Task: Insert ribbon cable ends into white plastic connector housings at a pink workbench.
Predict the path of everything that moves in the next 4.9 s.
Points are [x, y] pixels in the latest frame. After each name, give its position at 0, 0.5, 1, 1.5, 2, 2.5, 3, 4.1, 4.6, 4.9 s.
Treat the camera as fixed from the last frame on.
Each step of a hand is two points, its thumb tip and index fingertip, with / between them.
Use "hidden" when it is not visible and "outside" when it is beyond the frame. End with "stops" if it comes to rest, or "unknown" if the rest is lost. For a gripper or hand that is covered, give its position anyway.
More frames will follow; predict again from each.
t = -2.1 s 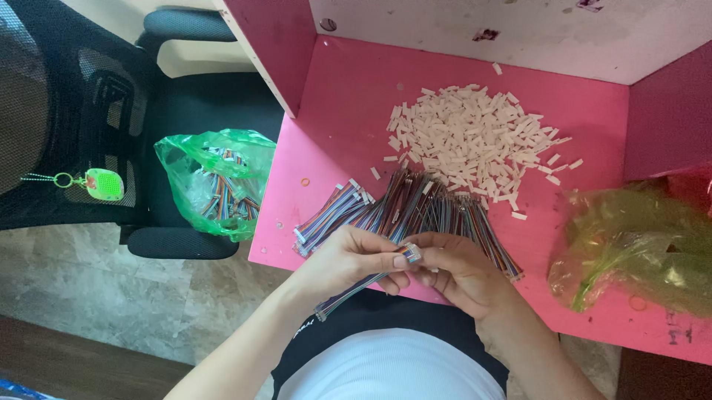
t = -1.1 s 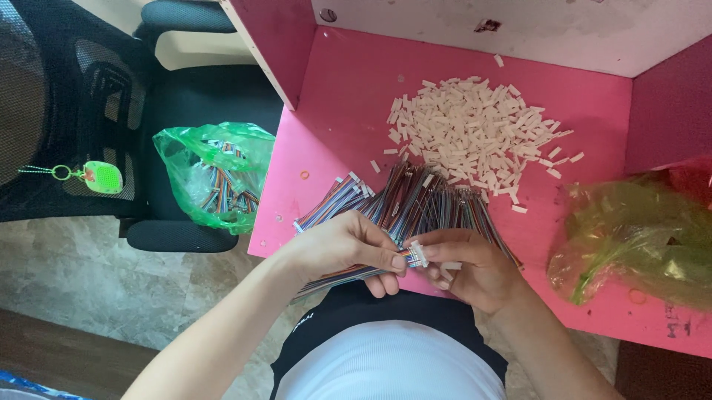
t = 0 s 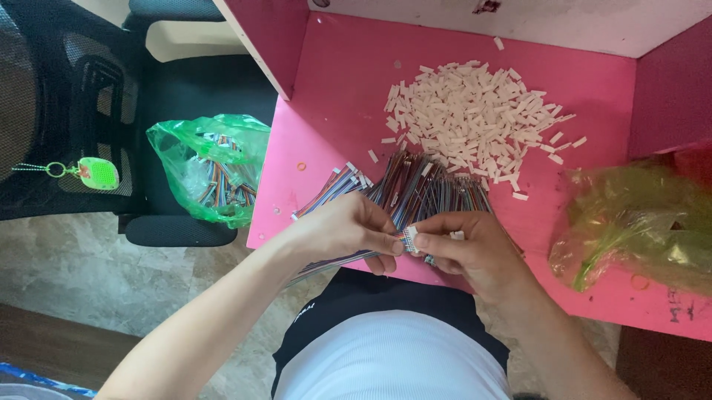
multicolored ribbon cable: [343, 260] [374, 257] [390, 229] [338, 219] hidden hidden hidden hidden hidden hidden
multicolored ribbon cable: hidden hidden hidden hidden hidden [379, 210] [393, 260] [376, 237] [381, 271] [381, 272]
handful of white connector housings: [456, 236] [447, 244] [445, 234] [479, 232] [462, 245] [444, 260] [424, 276] hidden hidden hidden
left hand: [401, 247]/[394, 254] [396, 246]/[389, 262] [398, 236]/[396, 249] [351, 191]/[347, 191] [400, 232]/[397, 236] [396, 246]/[408, 241] [383, 234]/[405, 252] [377, 187]/[389, 187] [418, 233]/[422, 239] [415, 231]/[420, 235]
right hand: [422, 241]/[413, 236] [413, 247]/[411, 240] [413, 231]/[408, 228] [469, 200]/[461, 201] [444, 227]/[437, 235] [403, 252]/[409, 268] [401, 254]/[399, 267] [412, 248]/[402, 259] [424, 198]/[403, 213] [428, 198]/[415, 225]

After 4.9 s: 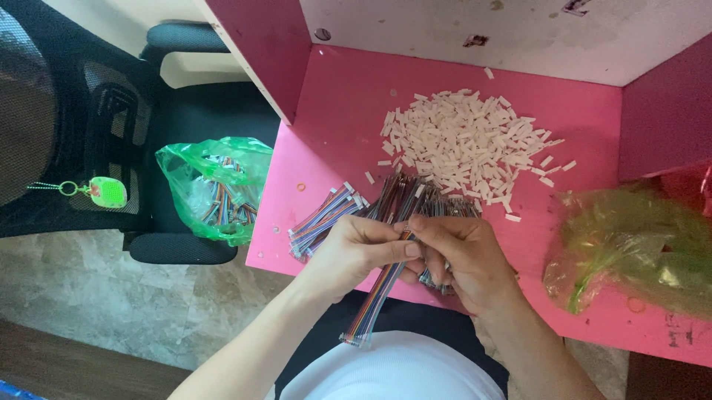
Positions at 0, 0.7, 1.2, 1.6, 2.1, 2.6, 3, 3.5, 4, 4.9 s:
multicolored ribbon cable: [379, 289] [372, 287] [365, 283] [365, 299] [361, 300] [347, 288] [347, 287] [343, 282] [341, 281] [338, 291]
handful of white connector housings: hidden hidden [442, 264] [446, 276] [449, 259] hidden hidden hidden [456, 259] [451, 259]
left hand: [412, 249]/[418, 253] [409, 248]/[413, 252] [401, 241]/[410, 248] [405, 264]/[415, 271] [409, 269]/[416, 274] [399, 277]/[400, 289] stops
right hand: [425, 217]/[413, 243] [431, 219]/[439, 270] [430, 223]/[406, 233] [425, 251]/[410, 242] [425, 266]/[413, 258] [431, 267]/[414, 260] [431, 264]/[413, 259] [432, 259]/[412, 256] [424, 265]/[412, 255] [421, 263]/[412, 259]

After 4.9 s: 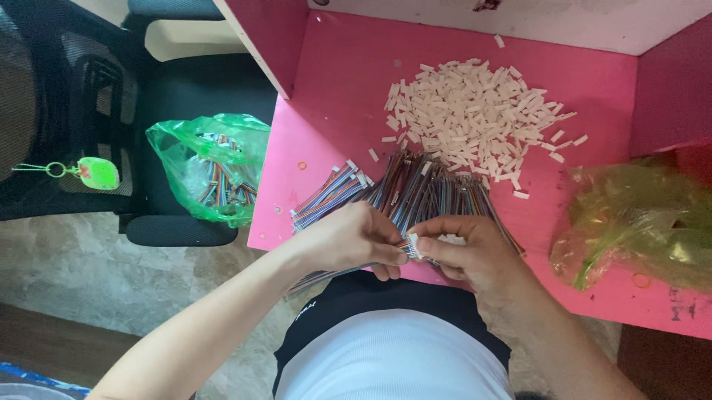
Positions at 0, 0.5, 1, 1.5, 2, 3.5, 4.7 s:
multicolored ribbon cable: [336, 272] [342, 272] [393, 239] [380, 255] [389, 226] [376, 244] [315, 181]
white connector housing: [414, 243] [411, 236] [408, 237] [408, 235] [407, 229] [414, 217] hidden
handful of white connector housings: [452, 239] [446, 237] [441, 239] [442, 238] [440, 231] [445, 256] [463, 238]
left hand: [402, 258]/[399, 264] [401, 250]/[402, 261] [401, 244]/[391, 259] [401, 235]/[397, 254] [400, 237]/[386, 242] [400, 242]/[389, 239] [372, 201]/[364, 192]
right hand: [421, 243]/[412, 240] [415, 239]/[409, 235] [412, 240]/[406, 234] [412, 240]/[408, 230] [414, 228]/[405, 223] [426, 214]/[412, 211] [460, 210]/[449, 209]

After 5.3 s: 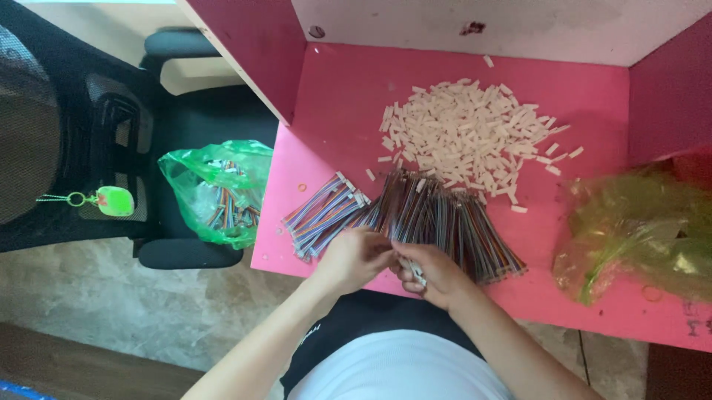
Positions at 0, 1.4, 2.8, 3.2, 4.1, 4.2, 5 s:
multicolored ribbon cable: hidden [367, 254] [373, 277] [360, 282] [346, 289] [346, 289] [337, 282]
handful of white connector housings: [416, 272] hidden hidden [436, 251] [442, 275] stops
left hand: [390, 254]/[385, 249] [365, 203]/[378, 202] [398, 239]/[408, 244] [393, 235]/[404, 239] [392, 270]/[397, 278] [393, 270]/[396, 279] [388, 268]/[388, 277]
right hand: [399, 242]/[398, 257] [401, 272]/[388, 272] [422, 214]/[419, 236] [435, 217]/[410, 221] [428, 257]/[418, 252] [429, 258]/[418, 253] [425, 261]/[413, 255]

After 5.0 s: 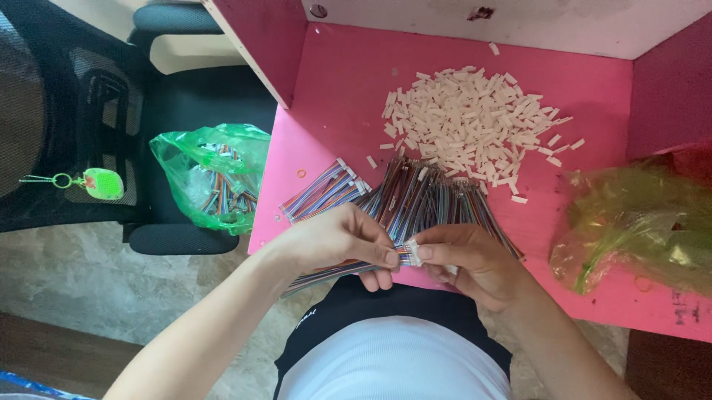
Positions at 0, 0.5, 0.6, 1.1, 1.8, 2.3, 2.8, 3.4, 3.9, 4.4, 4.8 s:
multicolored ribbon cable: [340, 271] [341, 271] [341, 269] [341, 268] [360, 259] [391, 245] [384, 231] [331, 199] hidden hidden hidden
multicolored ribbon cable: hidden hidden hidden hidden hidden hidden hidden hidden [395, 217] [383, 211] [370, 221]
white connector housing: [414, 252] [414, 251] [413, 250] [409, 241] [407, 236] [407, 240] [405, 229] hidden hidden hidden hidden
handful of white connector housings: [449, 269] [449, 269] [450, 267] [451, 240] [447, 240] [443, 242] [440, 234] [484, 236] [417, 262] hidden hidden
left hand: [393, 258]/[393, 266] [393, 258]/[396, 268] [393, 258]/[396, 268] [397, 254]/[388, 265] [403, 246]/[397, 259] [396, 243]/[391, 255] [399, 238]/[390, 247] [357, 208]/[350, 192] [390, 231]/[379, 233] [391, 240]/[404, 240] [357, 174]/[368, 171]
right hand: [429, 251]/[417, 245] [427, 251]/[417, 245] [425, 251]/[415, 245] [416, 245]/[409, 242] [412, 240]/[406, 239] [410, 246]/[406, 243] [411, 231]/[407, 229] [476, 194]/[463, 198] [406, 234]/[397, 252] [395, 253]/[396, 269] [394, 273]/[389, 287]

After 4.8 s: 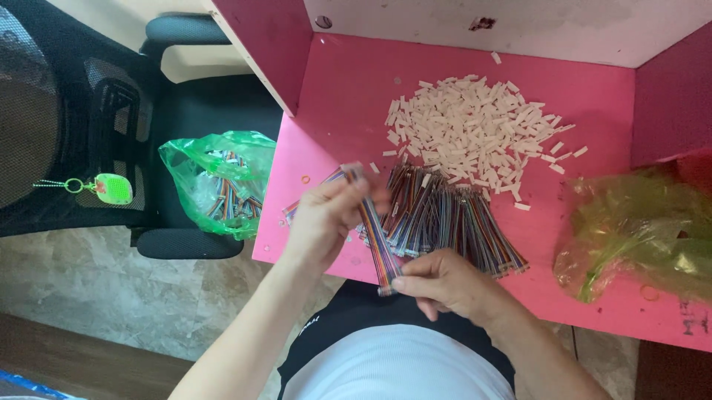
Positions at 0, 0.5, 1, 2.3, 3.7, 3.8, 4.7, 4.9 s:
multicolored ribbon cable: [373, 231] [383, 284] [367, 277] [348, 280] [347, 273] stops
handful of white connector housings: hidden hidden [447, 247] [446, 274] hidden hidden [449, 248] [447, 256]
left hand: [360, 185]/[371, 182] [416, 246]/[419, 250] [402, 231]/[409, 237] [399, 266]/[400, 276] [404, 264]/[401, 272] stops
right hand: [397, 283]/[392, 297] [427, 211]/[416, 229] [438, 215]/[419, 210] [432, 259]/[419, 250] [431, 254]/[421, 246] [429, 254]/[419, 248] [419, 255]/[416, 251] [415, 258]/[411, 252]

